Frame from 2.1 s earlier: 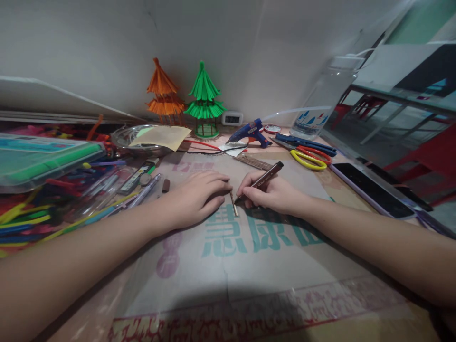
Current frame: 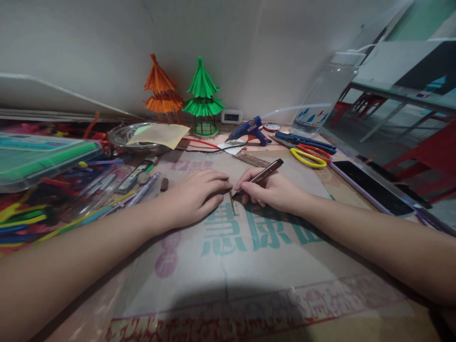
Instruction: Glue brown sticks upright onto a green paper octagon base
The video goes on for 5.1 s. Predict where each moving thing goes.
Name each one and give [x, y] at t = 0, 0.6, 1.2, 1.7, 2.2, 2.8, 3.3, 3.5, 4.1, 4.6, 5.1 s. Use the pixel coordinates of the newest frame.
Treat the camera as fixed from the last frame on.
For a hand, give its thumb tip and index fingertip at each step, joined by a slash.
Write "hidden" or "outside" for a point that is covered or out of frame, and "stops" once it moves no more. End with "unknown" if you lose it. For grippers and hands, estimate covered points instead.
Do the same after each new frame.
brown marker pen: [260, 176] [260, 181] [259, 186] [260, 184] [263, 178] [261, 183] [261, 177] [260, 180] [259, 180] [259, 183] [259, 186]
right hand: [238, 188]/[236, 191] [237, 198]/[238, 201] [238, 203]/[239, 205] [239, 200]/[238, 204] [241, 195]/[242, 200] [240, 200]/[242, 203] [237, 188]/[237, 193] [237, 197]/[239, 200] [236, 193]/[237, 198] [237, 199]/[238, 202] [237, 201]/[238, 204]

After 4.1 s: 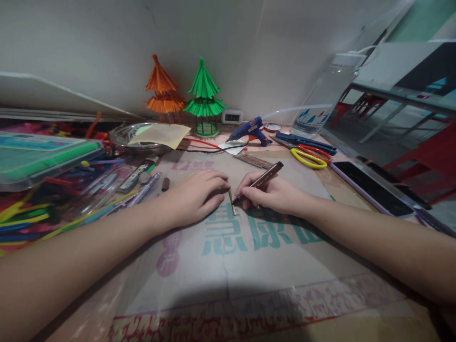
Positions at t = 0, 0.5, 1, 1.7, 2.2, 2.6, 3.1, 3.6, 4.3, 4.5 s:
right hand: [237, 193]/[238, 198] [238, 199]/[238, 202] [238, 201]/[238, 204] [239, 202]/[239, 205] [239, 204]/[238, 205] [239, 204]/[240, 205] [238, 200]/[238, 203] [236, 187]/[236, 191] [235, 187]/[235, 189] [235, 192]/[237, 197]

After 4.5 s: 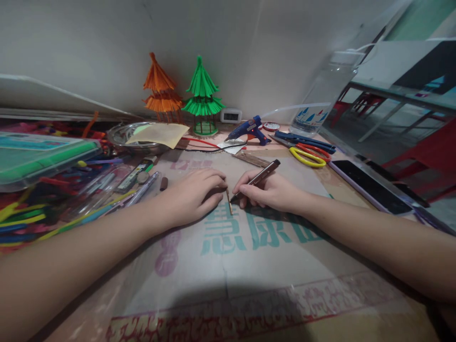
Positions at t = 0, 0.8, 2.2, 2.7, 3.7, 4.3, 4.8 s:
right hand: [234, 191]/[236, 196] [234, 192]/[234, 196] [234, 184]/[233, 187] [234, 189]/[233, 194] [234, 192]/[233, 197] [235, 199]/[235, 203] [235, 199]/[233, 204]

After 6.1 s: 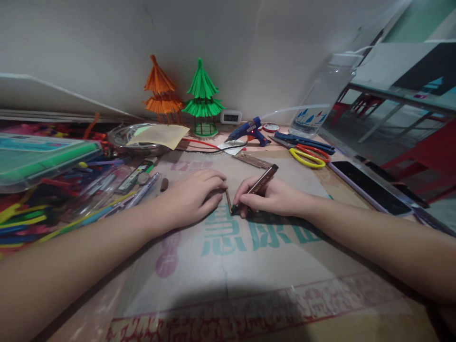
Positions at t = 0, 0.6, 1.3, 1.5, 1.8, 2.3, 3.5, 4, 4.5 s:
brown marker pen: [256, 185] [270, 160] [246, 202] [255, 175] [253, 189] [253, 219] [207, 182] [165, 149] [67, 70]
brown marker cap: [164, 184] [164, 184] hidden hidden hidden [212, 181] hidden hidden hidden
thin wooden stick colored brown: [229, 202] [230, 190] hidden hidden hidden hidden hidden hidden hidden
clear plastic case of colored markers: [42, 159] [42, 159] [42, 159] [42, 159] [42, 159] [42, 159] [42, 159] outside hidden
left hand: [220, 195]/[226, 192] [215, 186]/[222, 174] [168, 181]/[169, 179] [179, 184]/[177, 176] [181, 180]/[179, 169] [216, 170]/[210, 182] [207, 181]/[208, 177] unknown
right hand: [235, 202]/[236, 205] [249, 158]/[243, 163] [237, 204]/[227, 200] [243, 179]/[237, 172] [239, 197]/[228, 182] [242, 221]/[239, 222] [194, 180]/[185, 189] outside outside/[93, 71]

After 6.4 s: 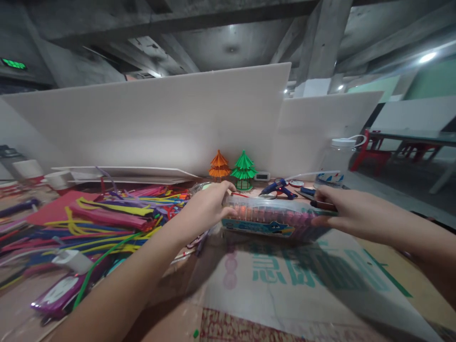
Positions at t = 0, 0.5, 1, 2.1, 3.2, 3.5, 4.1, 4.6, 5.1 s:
brown marker pen: hidden [331, 240] [313, 248] [241, 215] [227, 197] [227, 196] [228, 201] stops
clear plastic case of colored markers: [271, 218] [277, 232] [280, 249] [270, 247] [262, 241] [261, 238] [258, 230] [265, 234] [268, 236]
left hand: [235, 210]/[234, 195] [253, 216]/[257, 220] [257, 229]/[252, 235] [229, 194]/[230, 190] [226, 196]/[227, 189] [229, 201]/[228, 187] [226, 221]/[232, 200] [230, 225]/[229, 193] [228, 229]/[231, 195]

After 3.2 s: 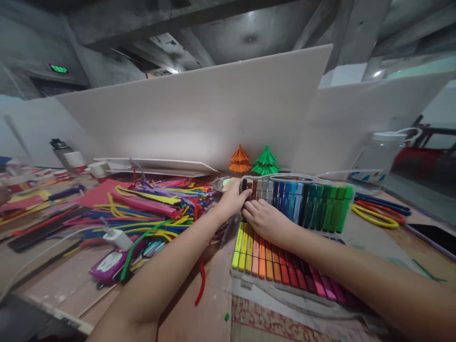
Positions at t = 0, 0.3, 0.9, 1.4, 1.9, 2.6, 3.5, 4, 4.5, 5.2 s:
clear plastic case of colored markers: [292, 237] [291, 235] [291, 232] [294, 235] [295, 237] [295, 234] [298, 234] [296, 234] [289, 247] [281, 226]
left hand: [250, 190]/[250, 183] [252, 195]/[252, 182] [250, 215]/[255, 195] [254, 219]/[252, 188] [251, 224]/[254, 189] [250, 216]/[245, 184] [254, 199]/[249, 206] [255, 194]/[256, 190] [244, 200]/[245, 204] [250, 177]/[253, 183]
right hand: [249, 218]/[244, 213] [254, 223]/[243, 216] [301, 183]/[301, 174] [303, 187]/[307, 184] [307, 190]/[311, 186] [307, 189]/[312, 186] [307, 191]/[313, 188] [307, 193]/[312, 188] [291, 237]/[297, 237] [303, 221]/[315, 225]

